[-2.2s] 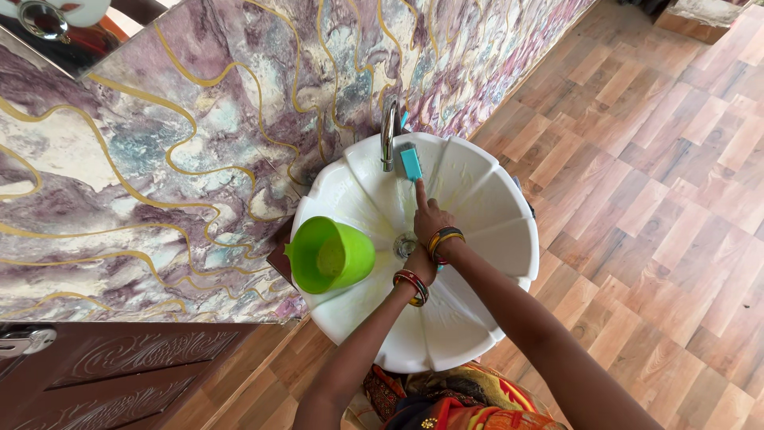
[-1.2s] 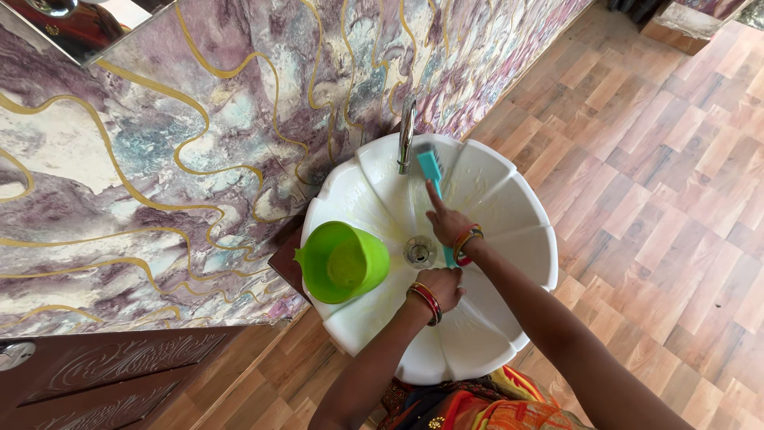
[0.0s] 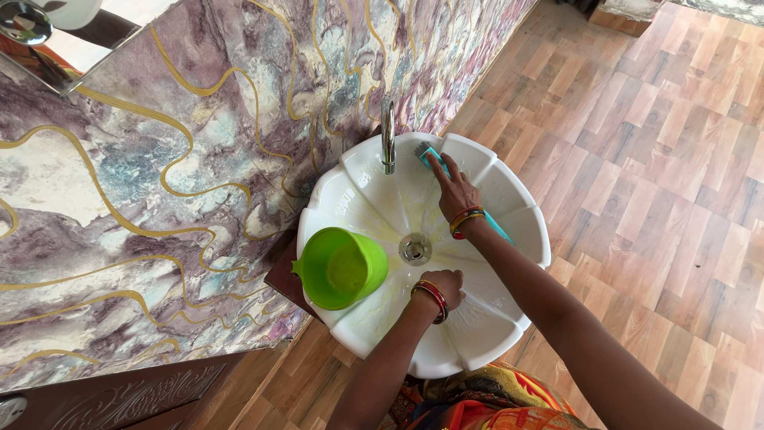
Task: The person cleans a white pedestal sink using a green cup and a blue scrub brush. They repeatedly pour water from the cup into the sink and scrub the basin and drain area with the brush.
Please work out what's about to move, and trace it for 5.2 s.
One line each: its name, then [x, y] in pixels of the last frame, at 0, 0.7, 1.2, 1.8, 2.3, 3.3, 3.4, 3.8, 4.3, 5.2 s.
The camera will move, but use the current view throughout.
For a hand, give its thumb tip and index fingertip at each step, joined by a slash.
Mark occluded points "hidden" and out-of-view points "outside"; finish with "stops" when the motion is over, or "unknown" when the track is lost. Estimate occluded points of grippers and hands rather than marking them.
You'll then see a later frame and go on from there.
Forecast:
turquoise long-handled scrub brush: [460, 191] [487, 223] [506, 234] [521, 231] [522, 257] [488, 264] [490, 238] [485, 240] [509, 223] [491, 232]
left hand: [462, 294]/[452, 284] [458, 287]/[446, 261] [456, 288]/[439, 273] [435, 273]/[419, 249] [431, 264]/[425, 247] [413, 383]/[390, 341] [404, 391]/[375, 349] [399, 354]/[365, 344] [419, 331]/[398, 322] [420, 327]/[414, 324]
right hand: [450, 191]/[430, 159] [451, 218]/[428, 209] [466, 235]/[442, 231] [487, 269]/[460, 259] [493, 298]/[466, 292] [467, 289]/[427, 286] [460, 262]/[428, 251] [448, 283]/[428, 278] [489, 274]/[464, 272] [480, 285]/[461, 285]

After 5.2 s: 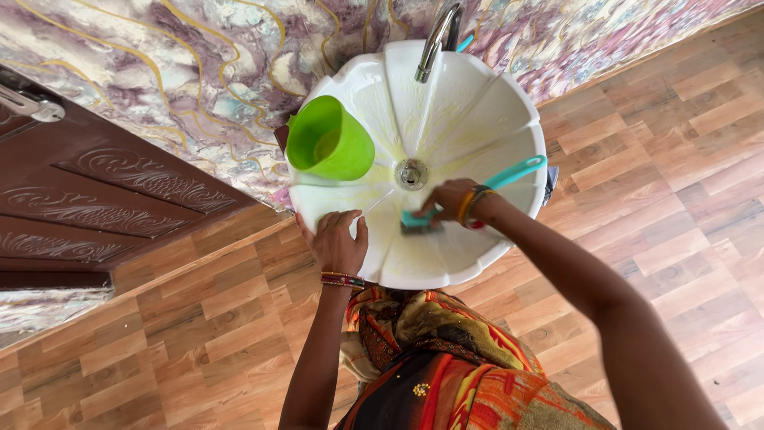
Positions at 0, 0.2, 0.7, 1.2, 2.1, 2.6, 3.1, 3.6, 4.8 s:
turquoise long-handled scrub brush: [474, 191] [549, 166] [470, 180] [463, 178] [433, 234] [422, 226] [431, 215] [502, 190] [574, 147]
left hand: [362, 219]/[360, 216] [360, 219]/[360, 217] [360, 220]/[360, 219] [359, 218]/[360, 217] [348, 209]/[349, 203] [299, 240]/[308, 206] [307, 232]/[308, 202] [331, 220]/[311, 201] [328, 227]/[323, 209]
right hand: [434, 227]/[420, 219] [502, 225]/[479, 214] [425, 198]/[413, 184] [417, 190]/[406, 172] [388, 255]/[372, 240] [380, 246]/[364, 226] [392, 244]/[376, 229] [452, 217]/[438, 205] [520, 206]/[499, 194]

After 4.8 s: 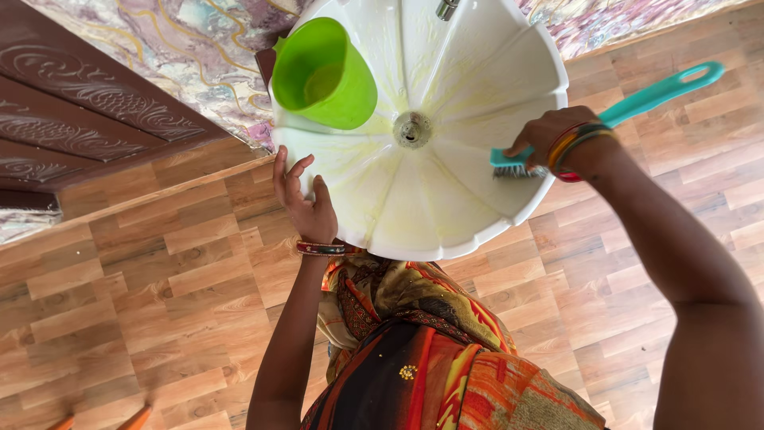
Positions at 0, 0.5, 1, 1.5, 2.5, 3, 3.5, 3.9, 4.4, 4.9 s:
green plastic mug: [322, 74] [322, 74] [322, 74] [322, 74] [329, 70] [361, 119] [370, 134] [389, 140] [325, 139] [280, 202]
turquoise long-handled scrub brush: [600, 119] [575, 261] [558, 264] [506, 256] [443, 179] [433, 171] [449, 156] [416, 165] [470, 107] [371, 83]
left hand: [318, 180]/[313, 160] [317, 179]/[314, 162] [319, 180]/[315, 162] [278, 129]/[258, 112] [310, 31]/[308, 42] [341, 93]/[318, 100] [343, 122]/[334, 140] [363, 139]/[345, 155] [289, 163]/[285, 184] [247, 244]/[258, 260]
right hand: [529, 179]/[508, 163] [506, 242]/[496, 224] [513, 238]/[515, 219] [463, 248]/[442, 210] [475, 231]/[479, 208] [432, 208]/[449, 188] [471, 202]/[475, 168] [448, 194]/[433, 173] [489, 147]/[485, 111] [390, 126]/[377, 83]

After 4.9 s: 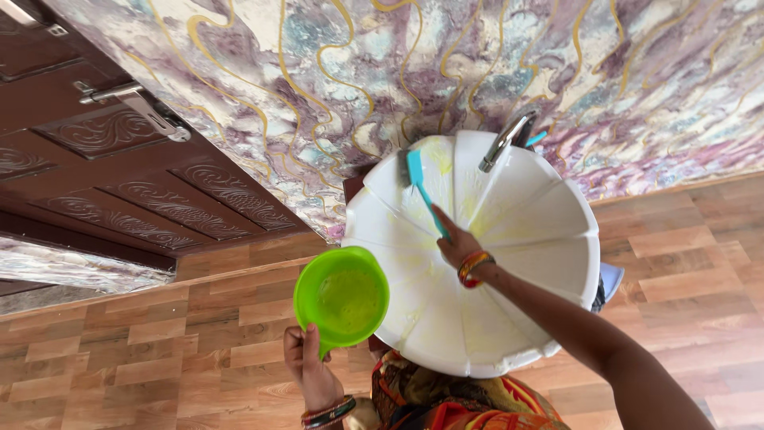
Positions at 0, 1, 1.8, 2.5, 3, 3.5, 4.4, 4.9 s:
green plastic mug: [341, 297] [319, 278] [317, 278] [303, 275] [296, 273] [291, 277] [286, 277] [279, 286]
turquoise long-handled scrub brush: [430, 204] [412, 237] [426, 210] [413, 222] [410, 186] [467, 150] [404, 200] [403, 196]
left hand: [308, 325]/[312, 340] [288, 302]/[292, 319] [288, 303]/[293, 318] [277, 298]/[281, 313] [272, 294]/[276, 310] [267, 296]/[269, 312] [262, 292]/[261, 308] [254, 303]/[255, 316]
right hand: [441, 240]/[435, 205] [437, 259]/[425, 240] [445, 231]/[435, 212] [438, 238]/[426, 218] [429, 196]/[409, 184] [471, 162]/[466, 149] [421, 213]/[409, 197] [425, 208]/[399, 196]

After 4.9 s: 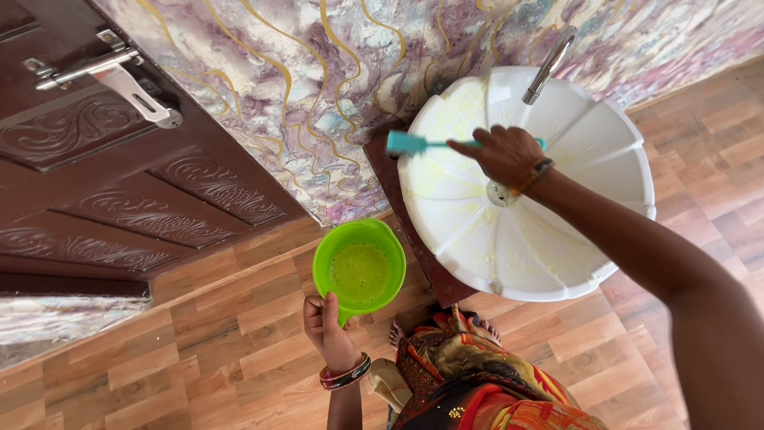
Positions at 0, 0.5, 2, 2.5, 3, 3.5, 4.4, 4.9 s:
green plastic mug: [359, 268] [379, 277] [444, 300] [456, 298] [469, 297] [451, 298] [462, 286] [460, 289]
turquoise long-handled scrub brush: [451, 145] [452, 171] [540, 212] [543, 205] [514, 264] [585, 229] [475, 208] [513, 230]
left hand: [327, 296]/[332, 309] [355, 310]/[361, 325] [425, 338]/[432, 353] [437, 324]/[442, 344] [443, 320]/[447, 339] [429, 322]/[433, 339] [443, 309]/[451, 326] [443, 311]/[450, 325]
right hand: [478, 151]/[447, 146] [480, 177]/[449, 172] [568, 209]/[537, 209] [580, 207]/[549, 206] [536, 261]/[505, 270] [616, 241]/[580, 227] [509, 208]/[475, 212] [542, 224]/[505, 232]

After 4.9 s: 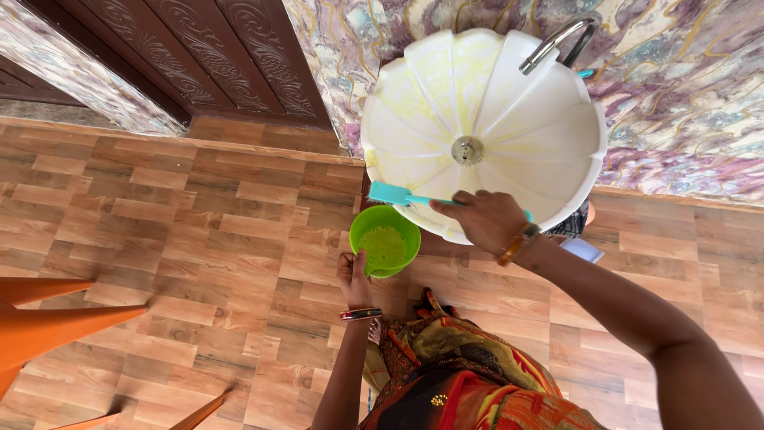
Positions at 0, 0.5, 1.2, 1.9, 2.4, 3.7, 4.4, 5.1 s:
green plastic mug: [384, 241] [405, 257] [407, 268] [403, 269] [416, 283] [465, 236] [478, 208] [477, 208]
turquoise long-handled scrub brush: [439, 203] [532, 260] [484, 297] [529, 291] [543, 288] [648, 184] [657, 130] [630, 123]
left hand: [358, 249]/[357, 264] [378, 266]/[376, 282] [380, 273]/[375, 287] [373, 270]/[366, 283] [383, 281]/[375, 295] [419, 250]/[415, 266] [444, 222]/[439, 239] [440, 221]/[435, 236]
right hand: [466, 212]/[432, 201] [557, 270]/[530, 260] [499, 317]/[490, 302] [532, 324]/[531, 303] [550, 314]/[548, 293] [661, 216]/[656, 190] [675, 148]/[652, 132] [655, 134]/[624, 124]

